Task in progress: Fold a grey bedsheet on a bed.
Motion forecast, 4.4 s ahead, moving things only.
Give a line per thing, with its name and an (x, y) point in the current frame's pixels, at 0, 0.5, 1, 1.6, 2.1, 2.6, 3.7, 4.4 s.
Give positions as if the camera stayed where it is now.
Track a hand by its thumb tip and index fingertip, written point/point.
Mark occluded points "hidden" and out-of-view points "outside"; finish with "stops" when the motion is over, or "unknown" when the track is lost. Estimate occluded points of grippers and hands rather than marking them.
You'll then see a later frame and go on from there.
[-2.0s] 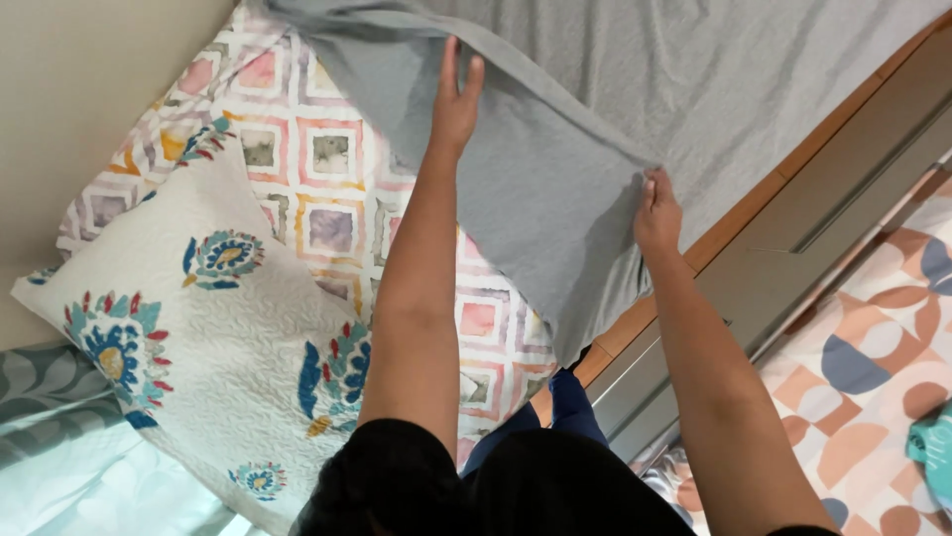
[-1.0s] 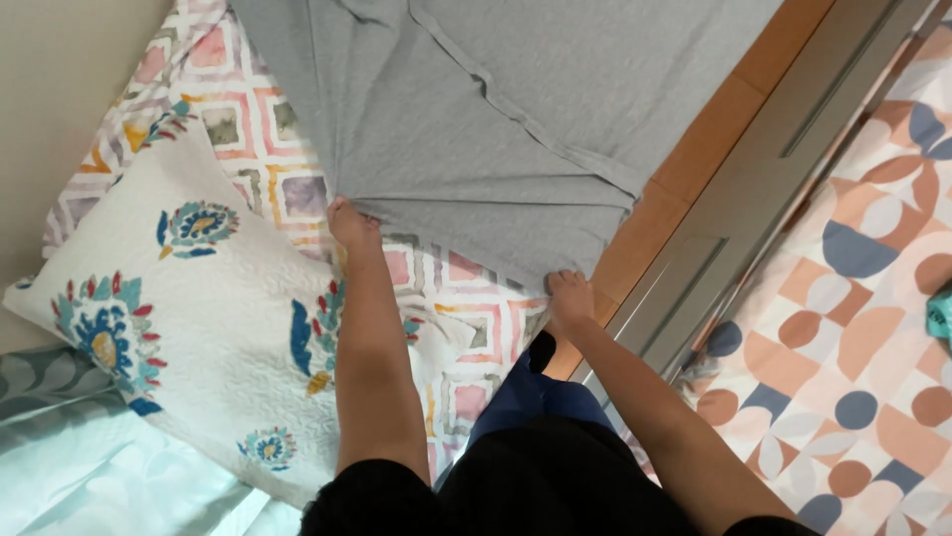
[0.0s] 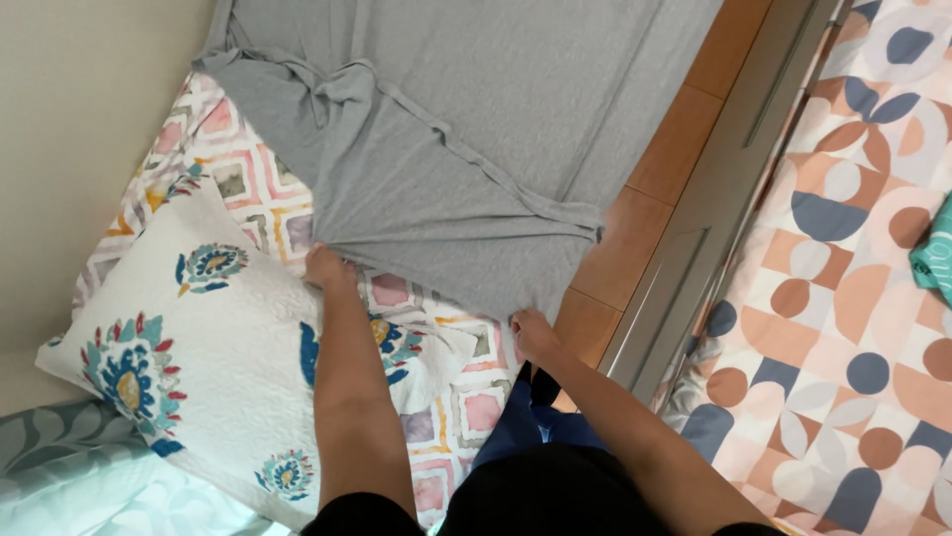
grey bedsheet: (476, 104) (475, 109) (504, 73) outside outside (537, 29) outside outside
left hand: (322, 245)/(320, 240) (410, 238)/(408, 239) (514, 164)/(512, 168) (515, 71)/(509, 81) (524, 52)/(522, 48) (498, 207)/(485, 217) (504, 229)/(507, 233) (521, 149)/(530, 149)
right hand: (520, 333)/(516, 332) (539, 308)/(542, 300) (605, 211)/(609, 207) (636, 115)/(638, 108) (650, 52)/(649, 39) (548, 243)/(554, 227) (572, 225)/(566, 220) (606, 92)/(600, 92)

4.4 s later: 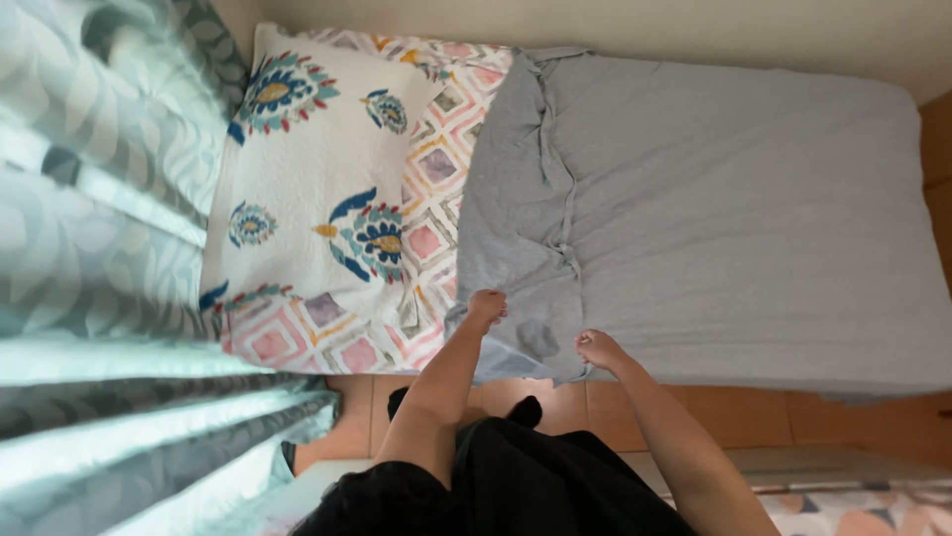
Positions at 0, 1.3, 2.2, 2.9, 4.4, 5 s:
grey bedsheet: (692, 223) (685, 173) (668, 149) (670, 145) (623, 114) (620, 109)
left hand: (504, 293)/(507, 301) (600, 234)/(589, 233) (596, 196)/(590, 190) (498, 122)/(490, 125) (505, 121)/(499, 111) (500, 118)/(495, 108)
right hand: (574, 345)/(573, 340) (618, 226)/(610, 234) (588, 102)/(573, 110) (589, 103)/(584, 119) (556, 52)/(557, 60) (632, 52)/(621, 56)

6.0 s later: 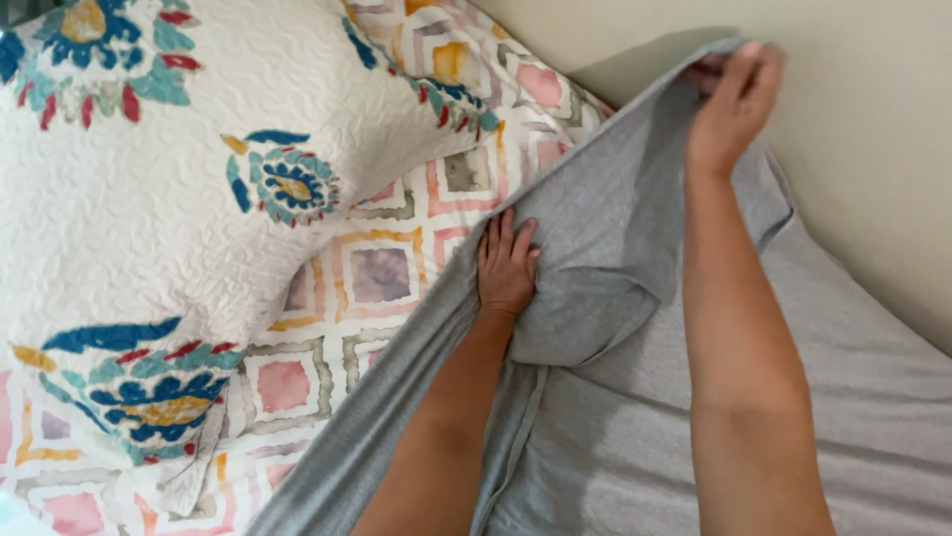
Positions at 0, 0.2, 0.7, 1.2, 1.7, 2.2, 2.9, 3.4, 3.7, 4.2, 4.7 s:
grey bedsheet: (654, 402) (662, 390) (664, 384) (655, 378) (689, 399) (659, 462) outside outside outside outside outside
left hand: (536, 250)/(531, 222) (542, 252)/(531, 220) (545, 245)/(536, 216) (543, 245)/(536, 215) (543, 235)/(535, 205) (515, 294)/(515, 274) outside outside outside outside outside
right hand: (744, 44)/(725, 52) outside/(743, 3) (659, 114)/(661, 106) (671, 164)/(677, 153) (591, 336)/(612, 317) (591, 346)/(610, 324) outside outside outside outside outside

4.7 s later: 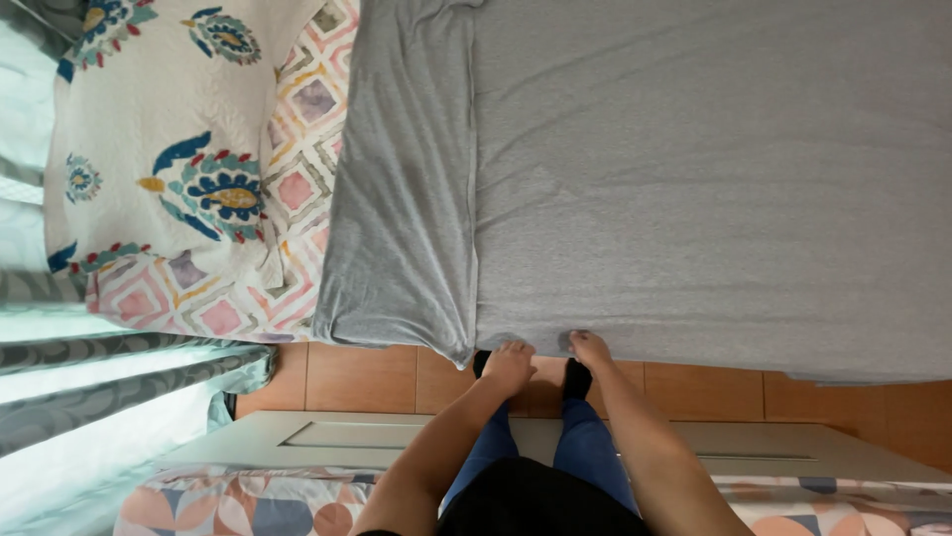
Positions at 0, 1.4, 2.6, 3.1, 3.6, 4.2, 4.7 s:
grey bedsheet: (640, 179) (716, 177) (727, 166) (748, 173) (793, 168) (711, 149) (591, 140)
left hand: (534, 368)/(529, 347) (787, 366)/(776, 350) (853, 333)/(845, 328) (855, 372)/(842, 353) (726, 317)/(714, 307) (554, 318)/(542, 311) (393, 321)/(391, 319)
right hand: (570, 330)/(569, 342) (839, 322)/(819, 332) outside (909, 296)/(891, 299) (782, 272)/(774, 268) (621, 240)/(613, 228) (470, 261)/(476, 262)

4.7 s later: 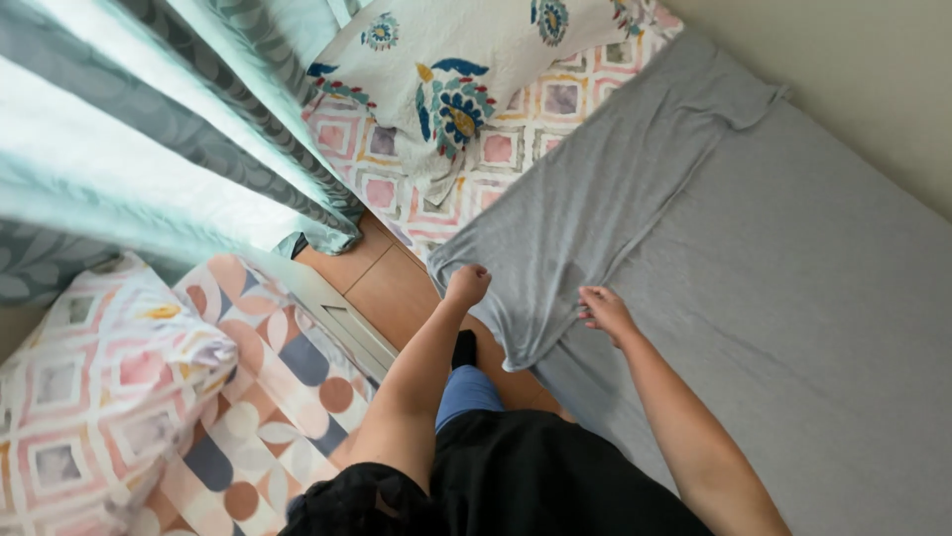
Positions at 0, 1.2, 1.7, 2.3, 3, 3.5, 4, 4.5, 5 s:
grey bedsheet: (729, 298) (682, 260) (713, 308) (768, 381) (753, 369) (762, 348) (762, 332) (774, 323) (795, 311)
left hand: (488, 276)/(485, 273) (477, 271)/(477, 271) (544, 222)/(543, 213) (662, 307)/(663, 296) (544, 289)/(542, 292) (547, 325)/(538, 326) (519, 319)/(517, 318) (588, 263)/(578, 264) (662, 199)/(651, 200)
right hand: (583, 291)/(581, 296) (486, 256)/(494, 255) (504, 291)/(513, 273) (588, 408)/(589, 394) (586, 407)/(594, 407) (594, 375)/(595, 379) (589, 395)/(595, 397) (624, 316)/(630, 322) (642, 256)/(645, 262)

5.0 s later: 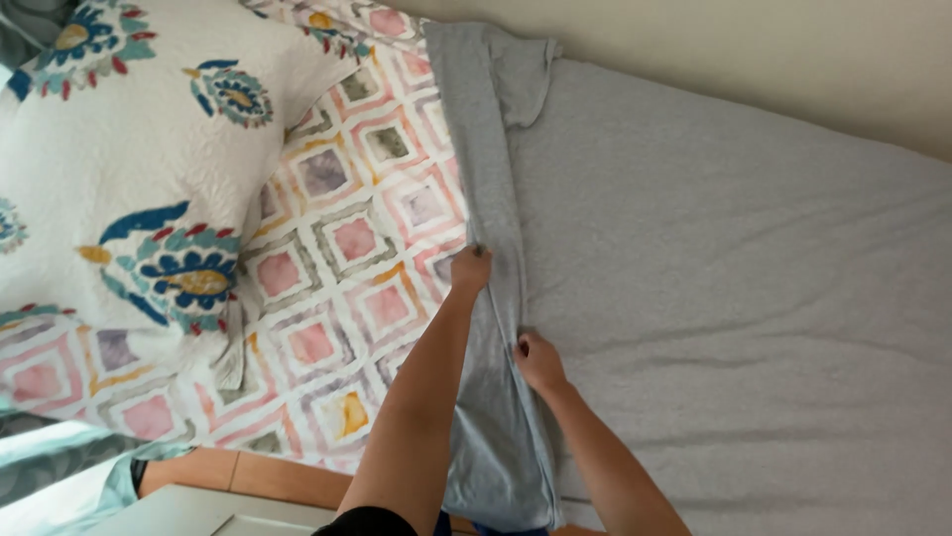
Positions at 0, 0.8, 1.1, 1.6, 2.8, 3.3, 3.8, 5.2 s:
grey bedsheet: (707, 298) (704, 253) (689, 261) (691, 255) (629, 171) (627, 149) (608, 151) (601, 152)
left hand: (491, 250)/(483, 251) (491, 119)/(487, 124) (579, 132)/(575, 120) (521, 166)/(518, 152) (503, 138)/(498, 122) (500, 132)/(497, 116) (499, 133)/(492, 114) (489, 134)/(484, 116)
right hand: (513, 345)/(521, 343) (533, 299)/(542, 295) (574, 311)/(567, 324) (591, 298)/(593, 301) (523, 90)/(530, 84) (510, 114)/(506, 107) (567, 38)/(569, 36) (505, 43)/(508, 45)

